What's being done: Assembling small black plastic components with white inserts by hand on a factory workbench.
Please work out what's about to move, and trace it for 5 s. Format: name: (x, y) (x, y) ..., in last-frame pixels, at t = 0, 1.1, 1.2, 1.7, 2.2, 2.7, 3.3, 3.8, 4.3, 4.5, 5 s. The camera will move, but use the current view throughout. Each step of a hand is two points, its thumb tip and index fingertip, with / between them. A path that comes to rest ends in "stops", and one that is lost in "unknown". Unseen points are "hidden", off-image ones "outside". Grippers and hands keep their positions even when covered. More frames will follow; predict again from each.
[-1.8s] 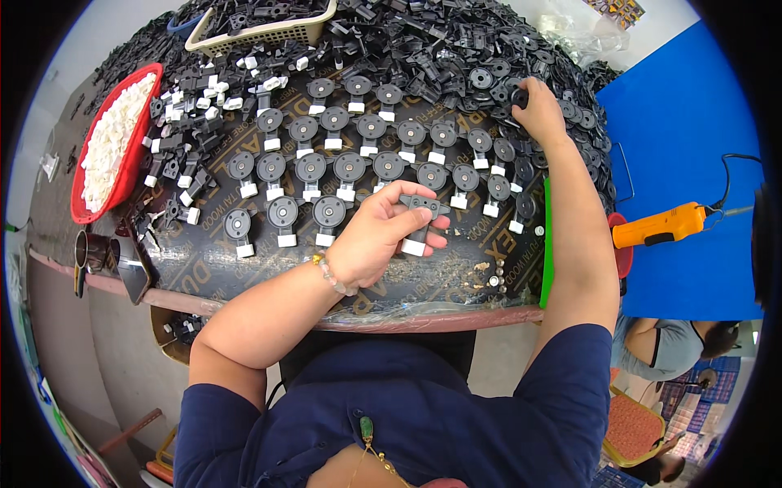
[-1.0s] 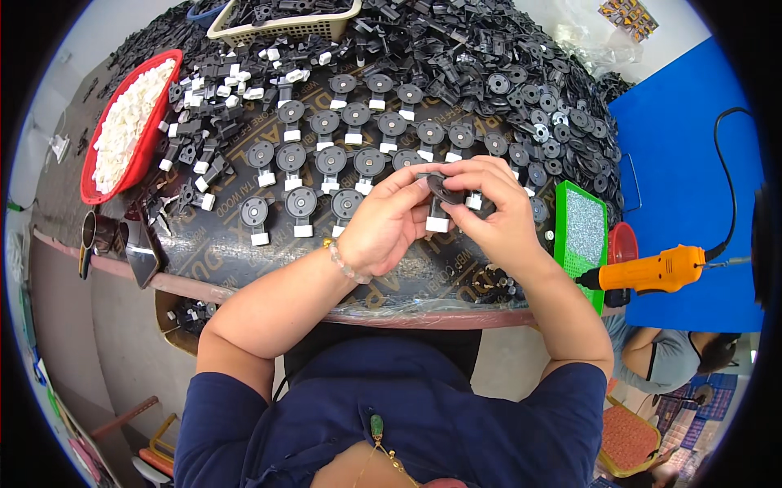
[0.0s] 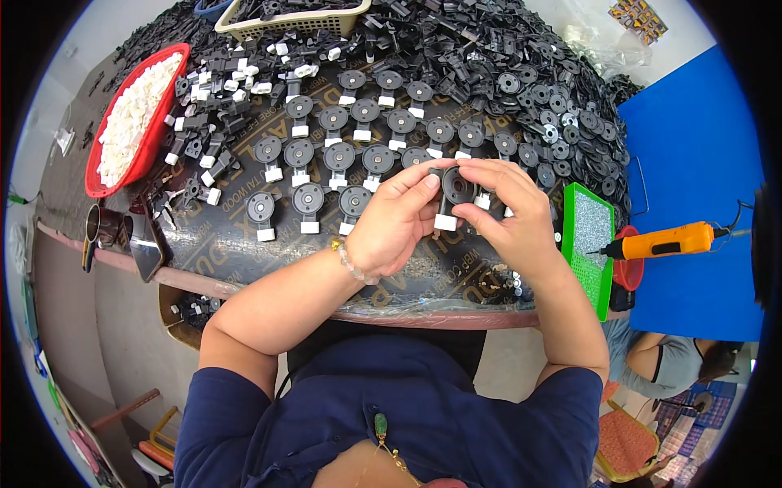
black bracket with white insert: (447, 207) (439, 230) stops
black plastic disc: (457, 185) (447, 212) stops
black bracket with white insert: hidden hidden hidden hidden (264, 66) (334, 113) (455, 213) (459, 228) (451, 225) (450, 223) (453, 216)
small metal bushing: hidden hidden hidden hidden hidden hidden hidden (467, 222) (462, 216) (459, 214) (454, 208)
left hand: (433, 174)/(456, 164) (389, 147)/(398, 108) (389, 149)/(400, 110) (439, 230)/(454, 179) (416, 201)/(415, 135) (442, 194)/(460, 143) (456, 222)/(457, 184) (459, 238)/(468, 198) (456, 217)/(463, 198) (455, 215)/(461, 196) (446, 200)/(459, 186)
right hand: (462, 211)/(466, 174) (450, 229)/(443, 188) (449, 228)/(441, 186) (299, 104)/(295, 85) (267, 81)/(264, 61) (481, 171)/(478, 144) (519, 265)/(524, 262) (482, 222)/(481, 220) (586, 149)/(584, 140) (568, 153)/(569, 140) (573, 146)/(577, 143)

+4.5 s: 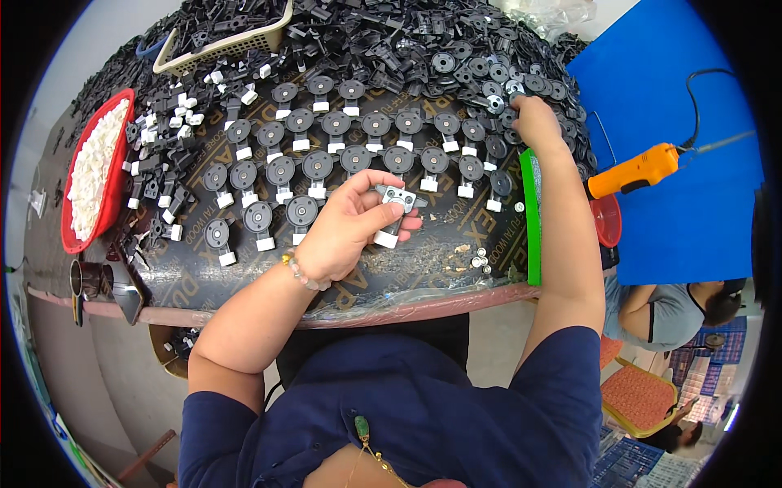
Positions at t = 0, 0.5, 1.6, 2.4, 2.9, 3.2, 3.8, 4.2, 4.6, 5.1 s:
black bracket with white insert: (393, 215) (395, 207) (395, 217) (423, 214) (426, 221) stops
black plastic disc: hidden (525, 112) (408, 192) (432, 192) (431, 201) stops
black bracket with white insert: hidden hidden hidden hidden hidden hidden (252, 78) (350, 154) (370, 171) (381, 185)
left hand: (399, 206)/(404, 185) (387, 193)/(400, 175) (384, 187)/(406, 173) (390, 192)/(390, 160) (368, 187)/(370, 147) (396, 243)/(406, 208) (291, 150)/(254, 132) (344, 154)/(342, 125) (368, 174)/(367, 138) (378, 185)/(382, 150)
right hand: (520, 121)/(518, 107) (523, 113)/(527, 109) (420, 215)/(418, 181) (438, 216)/(433, 176) (437, 197)/(431, 154) (302, 111)/(291, 89) (255, 92)/(265, 80) (452, 192)/(453, 181) (488, 260)/(489, 253) (492, 243)/(493, 242)

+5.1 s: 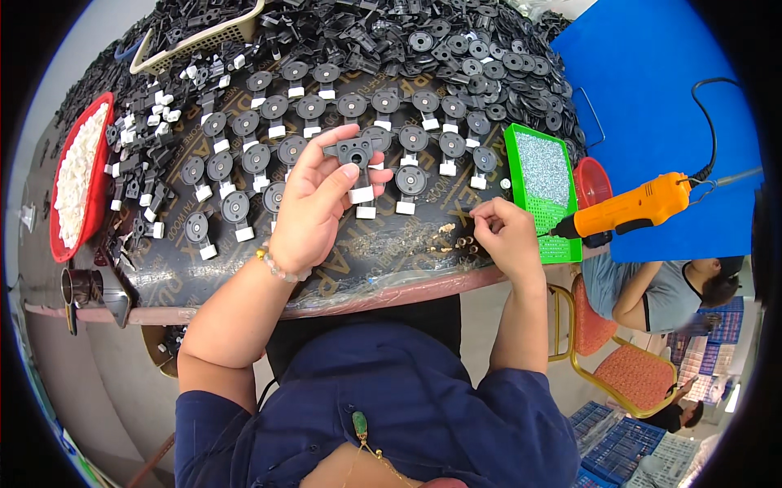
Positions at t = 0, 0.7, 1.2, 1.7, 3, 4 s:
black bracket with white insert: (357, 165) (391, 199) (386, 199) (372, 193) (378, 181) (455, 205)
black plastic disc: hidden hidden hidden hidden (437, 233) (462, 183)
small metal bushing: (472, 216) (436, 194) hidden hidden (377, 171) hidden
left hand: (353, 165)/(357, 130) (389, 204)/(394, 165) (388, 194)/(394, 170) (377, 183)/(381, 164) (358, 165)/(375, 150) (371, 184)/(374, 147)
right hand: (478, 222)/(479, 221) (445, 198)/(446, 196) (493, 104)/(486, 96) (505, 104)/(502, 97) (440, 254)/(435, 215) (461, 204)/(456, 159)

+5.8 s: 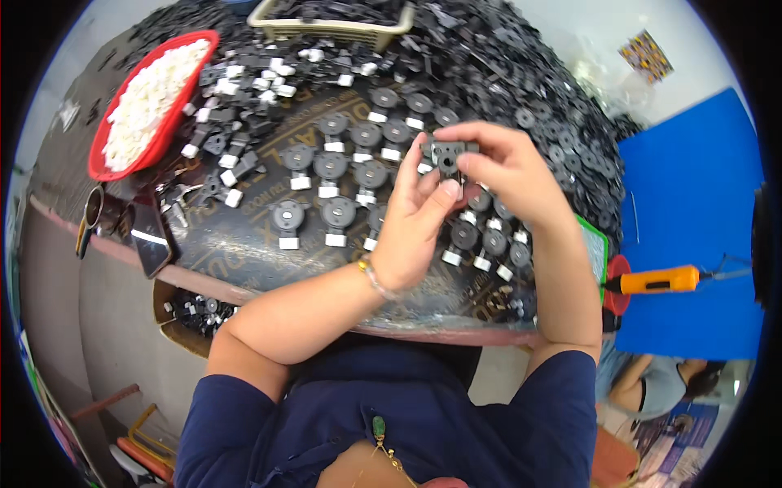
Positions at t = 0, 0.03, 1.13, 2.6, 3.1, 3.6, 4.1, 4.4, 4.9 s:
black bracket with white insert: (448, 165) (460, 178) (467, 216) (468, 255) (474, 238) (475, 234) (477, 238) (476, 248) (480, 254)
black plastic disc: hidden hidden hidden hidden (565, 160) (496, 219) (499, 224) (494, 230) (493, 236)
left hand: (442, 179)/(409, 148) (456, 193)/(429, 158) (470, 225)/(465, 185) (483, 244)/(486, 229) (472, 225)/(479, 210) (473, 224)/(478, 201) (476, 226)/(482, 205) (475, 234)/(483, 212) (478, 237)/(489, 213)
right hand: (463, 152)/(445, 128) (479, 169)/(466, 142) (514, 304)/(517, 297) (575, 195)/(577, 188) (564, 162)/(566, 155) (499, 236)/(502, 222) (494, 244)/(507, 209) (488, 252)/(500, 214) (489, 258)/(500, 220)

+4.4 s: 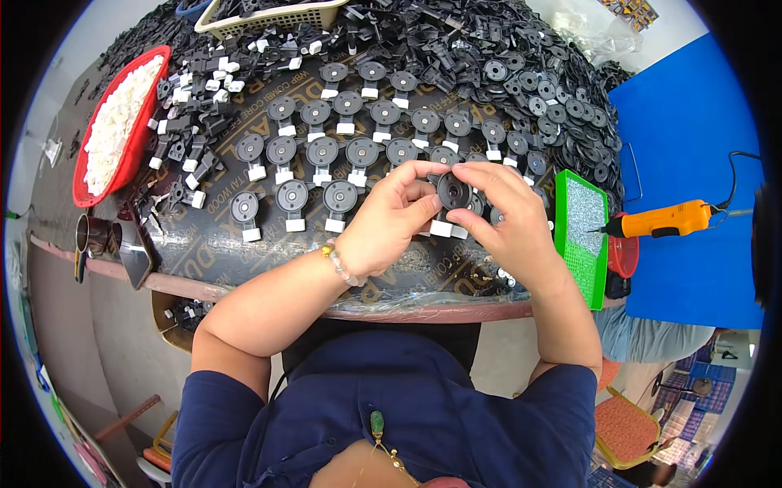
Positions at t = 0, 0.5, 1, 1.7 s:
black bracket with white insert: (444, 215) (446, 220) (531, 239) (519, 242)
black plastic disc: (453, 192) (456, 198) (541, 221) (526, 226)
left hand: (439, 199)/(447, 174) (442, 202)/(452, 174) (437, 197)/(441, 159) (432, 194)/(440, 162)
right hand: (454, 217)/(459, 172) (456, 224)/(460, 179) (539, 238)/(540, 192) (537, 215)/(542, 177)

